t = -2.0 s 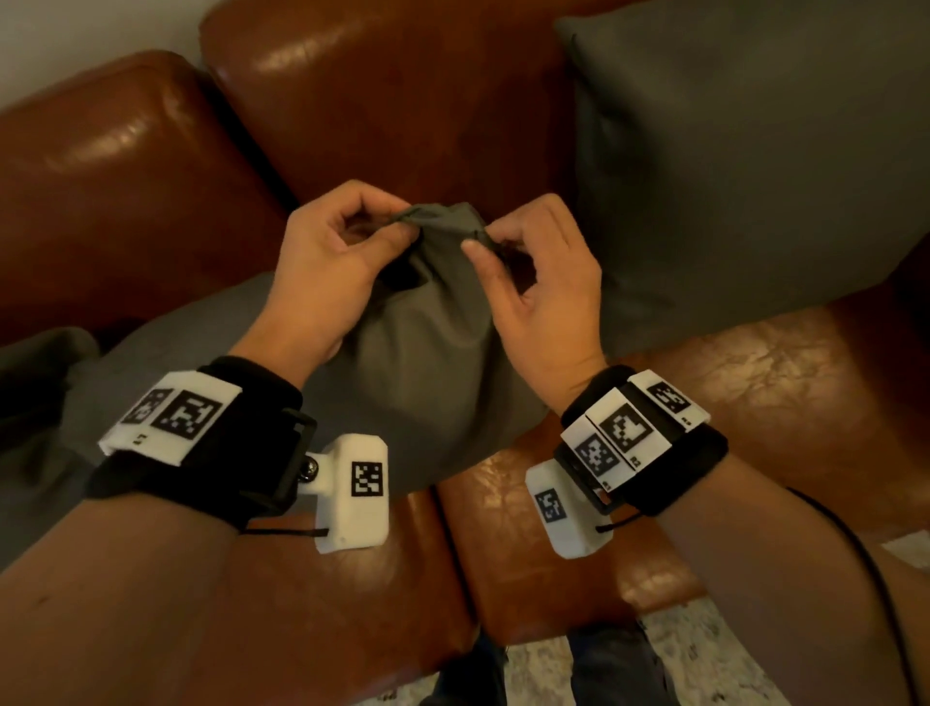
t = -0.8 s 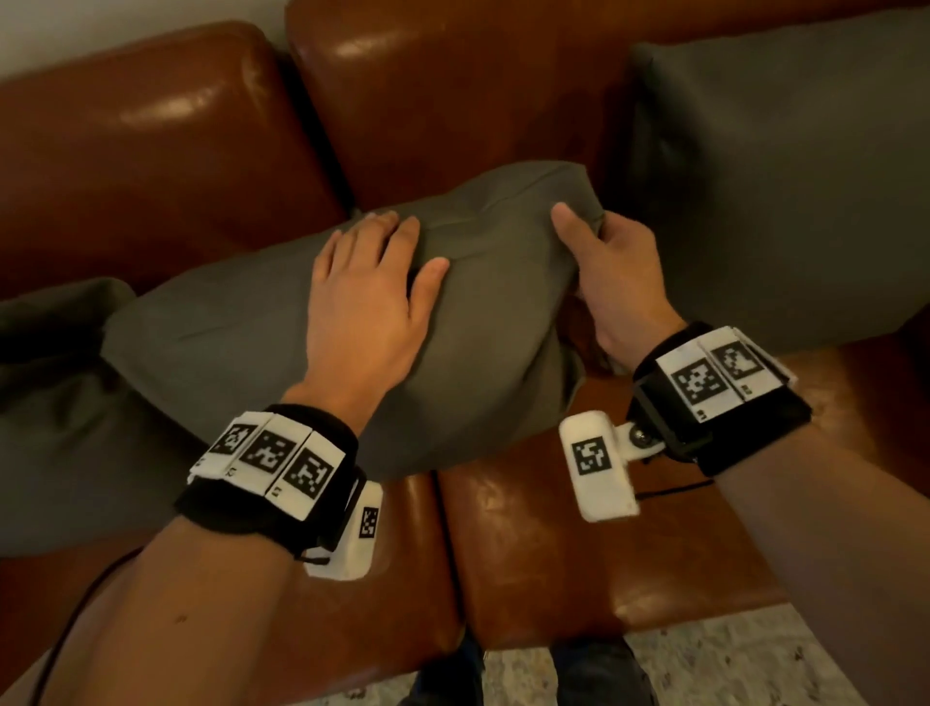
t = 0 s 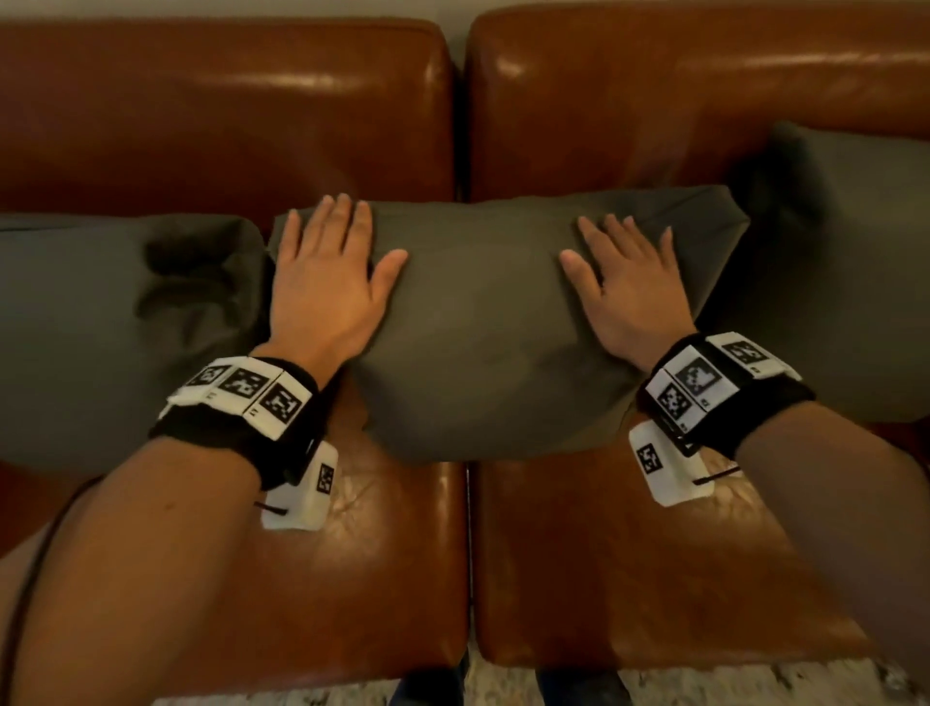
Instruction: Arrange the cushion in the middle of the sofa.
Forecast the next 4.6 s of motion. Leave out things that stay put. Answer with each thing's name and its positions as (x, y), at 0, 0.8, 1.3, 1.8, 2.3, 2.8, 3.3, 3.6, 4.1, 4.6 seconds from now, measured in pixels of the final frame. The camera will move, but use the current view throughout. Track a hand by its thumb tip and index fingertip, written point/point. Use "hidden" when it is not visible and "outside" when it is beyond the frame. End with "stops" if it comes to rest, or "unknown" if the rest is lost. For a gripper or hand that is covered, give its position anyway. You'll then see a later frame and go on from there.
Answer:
grey-green fabric cushion: (494, 313) (524, 317) (522, 310) (521, 302) (501, 316) (502, 317) (492, 316) (495, 315) (480, 318) (459, 323)
left hand: (397, 250)/(360, 206) (352, 435)/(362, 437) (336, 442)/(335, 427) (352, 420)/(348, 408) (369, 381)/(369, 375) (322, 305)/(349, 299) (376, 402)/(364, 381) (380, 432)/(381, 440) (557, 276)/(541, 249) (543, 280)/(530, 247)
right hand: (565, 252)/(582, 219) (483, 289)/(516, 223) (503, 287)/(533, 225) (524, 287)/(551, 226) (489, 303)/(520, 237) (474, 303)/(505, 238) (480, 303)/(508, 240) (473, 302)/(505, 238) (607, 281)/(608, 245) (624, 338)/(622, 319)

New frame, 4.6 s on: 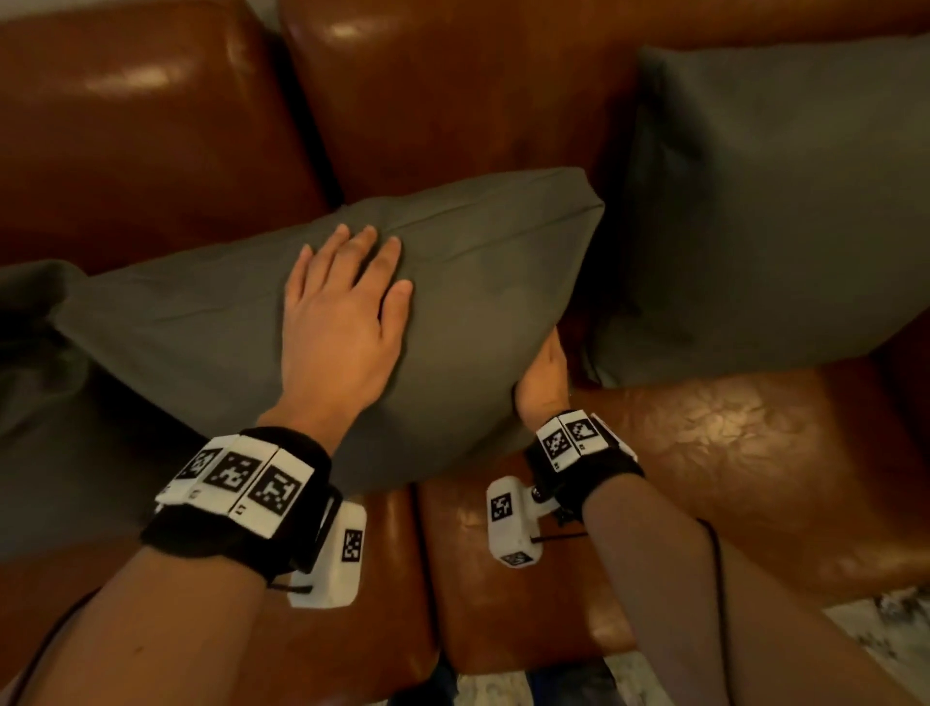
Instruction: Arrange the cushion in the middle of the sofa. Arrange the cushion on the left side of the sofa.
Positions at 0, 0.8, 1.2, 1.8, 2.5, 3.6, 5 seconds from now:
grey-green fabric cushion: (371, 328) (380, 331) (384, 333) (390, 333) (473, 314) stops
grey-green fabric cushion with zipper: (8, 398) (8, 398) (8, 398) (8, 398) (8, 398) (56, 392) outside
left hand: (399, 279)/(390, 241) (394, 281)/(385, 243) (398, 285)/(388, 247) (345, 321)/(332, 284) outside outside outside
right hand: (533, 321)/(532, 298) (545, 405)/(549, 417) (542, 343)/(530, 346) (560, 402)/(545, 413) (18, 607)/(67, 600) outside outside/(3, 336)

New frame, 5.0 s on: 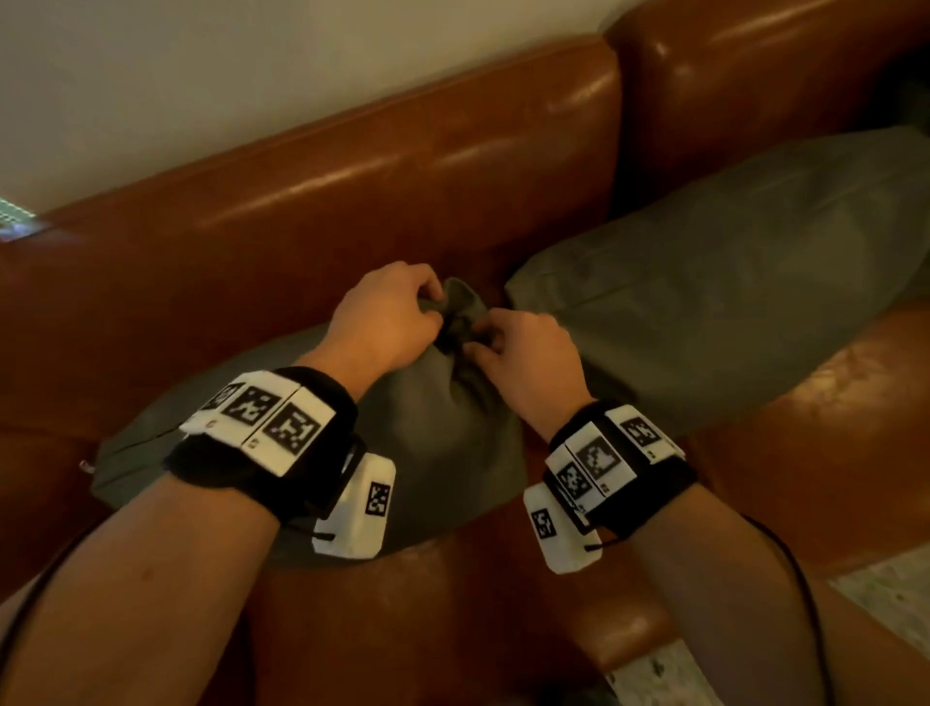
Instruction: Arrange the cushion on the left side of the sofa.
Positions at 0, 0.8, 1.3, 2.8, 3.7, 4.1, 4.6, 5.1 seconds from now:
grey-green fabric cushion with zipper: (341, 437) (327, 446) (323, 446) (322, 440) (328, 432) (330, 430) (326, 434) (321, 441)
left hand: (435, 311)/(445, 298) (368, 325)/(384, 309) (397, 332)/(393, 312) (377, 314)/(380, 331) (383, 299)/(387, 310) (407, 308)/(404, 301) (388, 308)/(393, 309) (387, 311)/(390, 319)
right hand: (467, 339)/(472, 329) (424, 341)/(424, 326) (434, 314)/(432, 322) (388, 298)/(441, 323) (426, 343)/(427, 361) (427, 313)/(439, 333) (423, 313)/(433, 324) (398, 349)/(428, 370)

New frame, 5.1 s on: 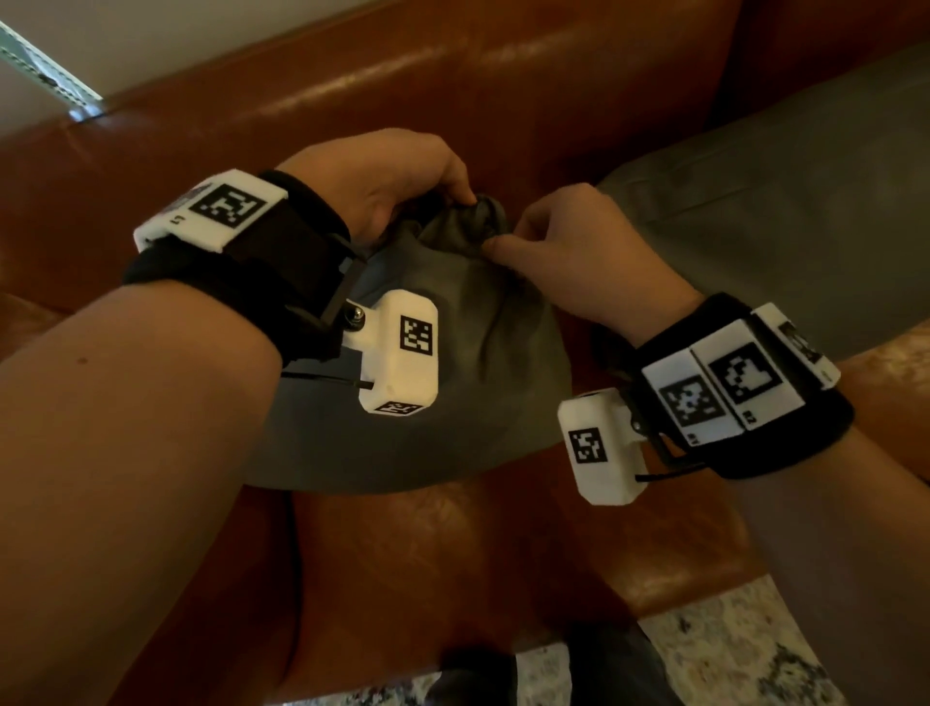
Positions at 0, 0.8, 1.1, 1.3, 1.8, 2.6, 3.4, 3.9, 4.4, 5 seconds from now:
grey-green fabric cushion with zipper: (385, 349) (393, 345) (400, 324) (398, 327) (397, 353) (340, 409) (313, 413) (332, 362) (373, 364) (372, 370)
left hand: (470, 202)/(473, 211) (472, 151)/(484, 153) (455, 243)/(441, 205) (452, 252)/(438, 211) (405, 297)/(378, 246) (379, 270)/(346, 194) (486, 448)/(474, 385) (196, 294)/(214, 298) (202, 386)/(230, 373) (247, 359)/(235, 361)
right hand: (482, 240)/(511, 268) (507, 183)/(517, 220) (543, 167)/(562, 202) (535, 168)/(551, 178) (587, 196)/(571, 225) (550, 393)/(544, 391) (473, 341)/(485, 363) (578, 357)/(573, 357) (497, 319)/(553, 265) (183, 367)/(211, 340)

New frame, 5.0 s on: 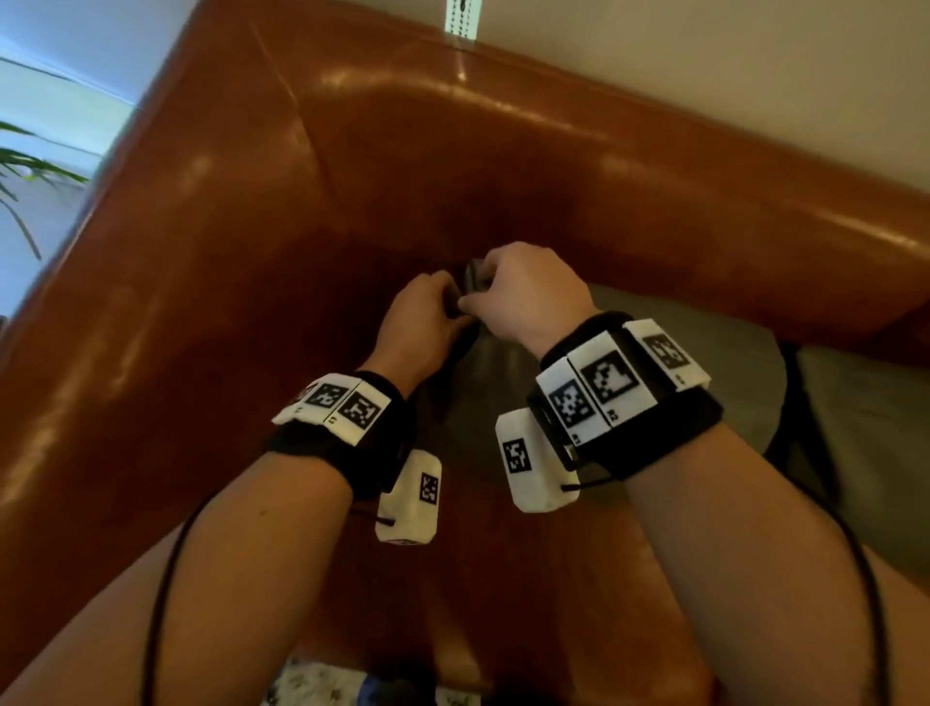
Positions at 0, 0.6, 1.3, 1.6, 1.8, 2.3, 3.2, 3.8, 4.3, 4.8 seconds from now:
grey-green fabric cushion with zipper: (603, 390) (580, 367) (575, 371) (577, 376) (572, 375) (562, 392) (578, 370) (594, 370) (595, 366) (627, 400)
left hand: (469, 311)/(460, 307) (437, 272)/(428, 266) (401, 256)/(398, 258) (433, 277)/(430, 286) (408, 276)/(408, 284) (390, 309)/(394, 322) (401, 260)/(405, 272) (463, 241)/(434, 205) (784, 396)/(773, 376) (741, 338)/(722, 335)
right hand: (454, 294)/(473, 283) (479, 258)/(479, 263) (479, 248)/(481, 264) (477, 249)/(480, 263) (470, 248)/(468, 241) (414, 242)/(427, 259) (429, 223)/(423, 214) (637, 313)/(649, 280) (739, 386)/(745, 396) (771, 398)/(745, 406)

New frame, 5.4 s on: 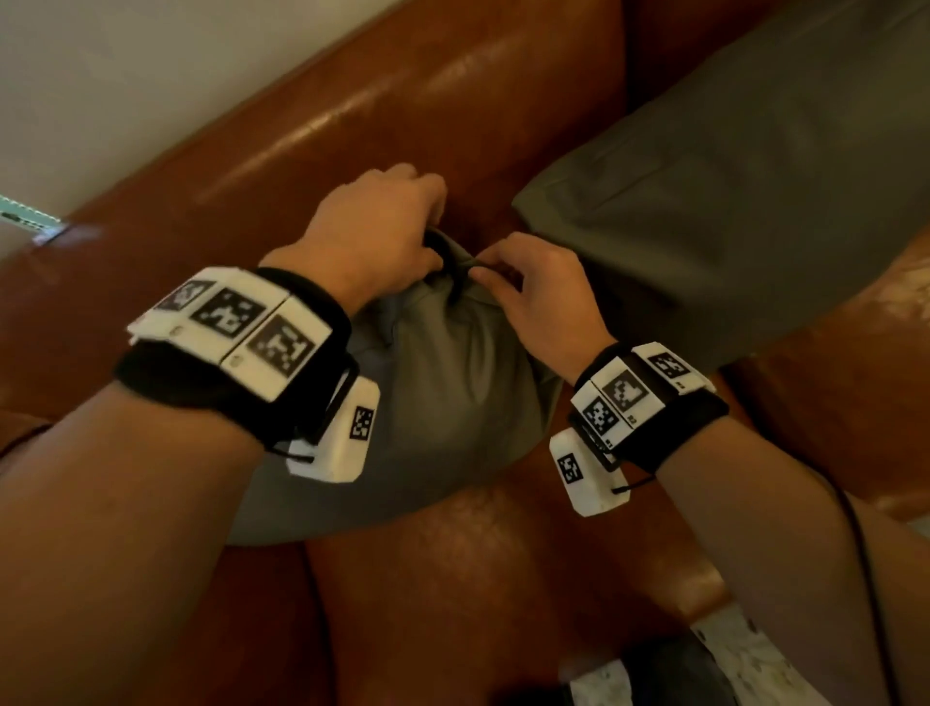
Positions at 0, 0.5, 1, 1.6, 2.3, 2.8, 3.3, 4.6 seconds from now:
grey-green fabric cushion with zipper: (363, 400) (361, 409) (356, 401) (357, 395) (359, 399) (360, 406) (350, 395) (313, 405)
left hand: (443, 255)/(431, 225) (431, 234)/(420, 262) (425, 179)/(408, 198) (420, 233)/(409, 250) (416, 217)/(403, 234) (413, 232)/(421, 246) (399, 203)/(404, 207) (423, 238)/(424, 222)
right hand: (474, 266)/(475, 261) (434, 258)/(479, 295) (430, 269)/(444, 293) (463, 257)/(468, 257) (464, 251)/(454, 257) (416, 230)/(452, 287) (453, 266)/(444, 270) (451, 233)/(459, 218)

